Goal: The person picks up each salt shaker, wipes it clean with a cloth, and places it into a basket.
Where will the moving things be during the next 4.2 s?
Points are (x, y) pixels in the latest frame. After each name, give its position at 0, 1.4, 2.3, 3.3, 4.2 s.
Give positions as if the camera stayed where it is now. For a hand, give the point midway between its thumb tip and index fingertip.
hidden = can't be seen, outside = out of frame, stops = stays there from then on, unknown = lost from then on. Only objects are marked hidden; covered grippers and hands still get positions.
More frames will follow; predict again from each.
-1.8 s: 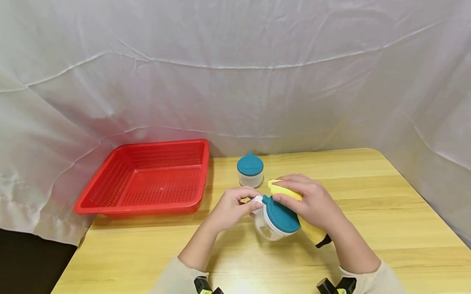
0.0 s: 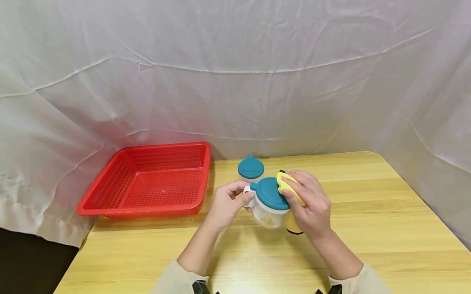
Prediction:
clear salt shaker with teal lid: (270, 203) (264, 194) (268, 195) (264, 192) (258, 184)
yellow cloth with black trim: (291, 199) (270, 200) (274, 205) (282, 196) (269, 206)
left hand: (257, 192) (259, 189) (260, 190) (250, 183) (241, 177)
right hand: (284, 187) (263, 197) (263, 205) (274, 197) (258, 212)

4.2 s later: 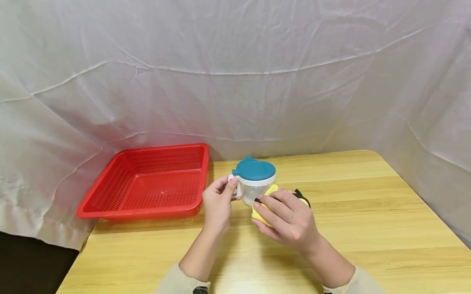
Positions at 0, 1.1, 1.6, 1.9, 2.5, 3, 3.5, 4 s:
clear salt shaker with teal lid: (256, 184) (262, 187) (266, 192) (266, 193) (267, 192) (260, 187) stops
yellow cloth with black trim: (266, 205) (270, 212) (276, 205) (273, 206) (268, 211) (267, 215) (277, 204) (286, 196)
left hand: (239, 177) (244, 181) (255, 187) (254, 187) (252, 186) (243, 180) (239, 178) (239, 178)
right hand: (255, 211) (259, 212) (266, 203) (262, 204) (255, 214) (250, 219) (267, 201) (279, 191)

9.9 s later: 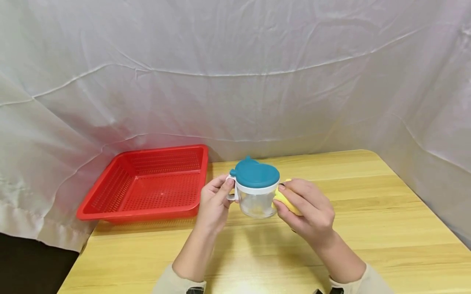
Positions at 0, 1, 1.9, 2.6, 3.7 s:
clear salt shaker with teal lid: (258, 190) (255, 196) (252, 195) (247, 203) (259, 195)
yellow cloth with black trim: (286, 199) (292, 201) (284, 208) (282, 208) (301, 210)
right hand: (278, 196) (284, 189) (276, 205) (274, 207) (282, 190)

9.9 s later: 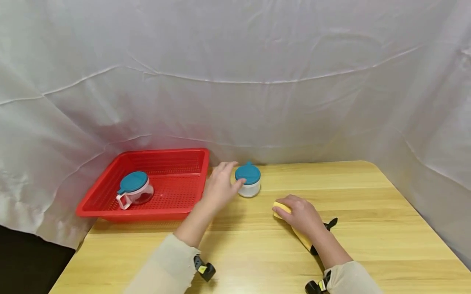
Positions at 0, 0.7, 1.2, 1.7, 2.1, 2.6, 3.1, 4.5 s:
clear salt shaker with teal lid: (249, 180) (250, 180) (259, 193) (261, 196) (256, 191) (247, 194) (246, 194) (252, 191)
left hand: (242, 171) (251, 174) (243, 172) (248, 182) (245, 189) (236, 194) (234, 194) (238, 187)

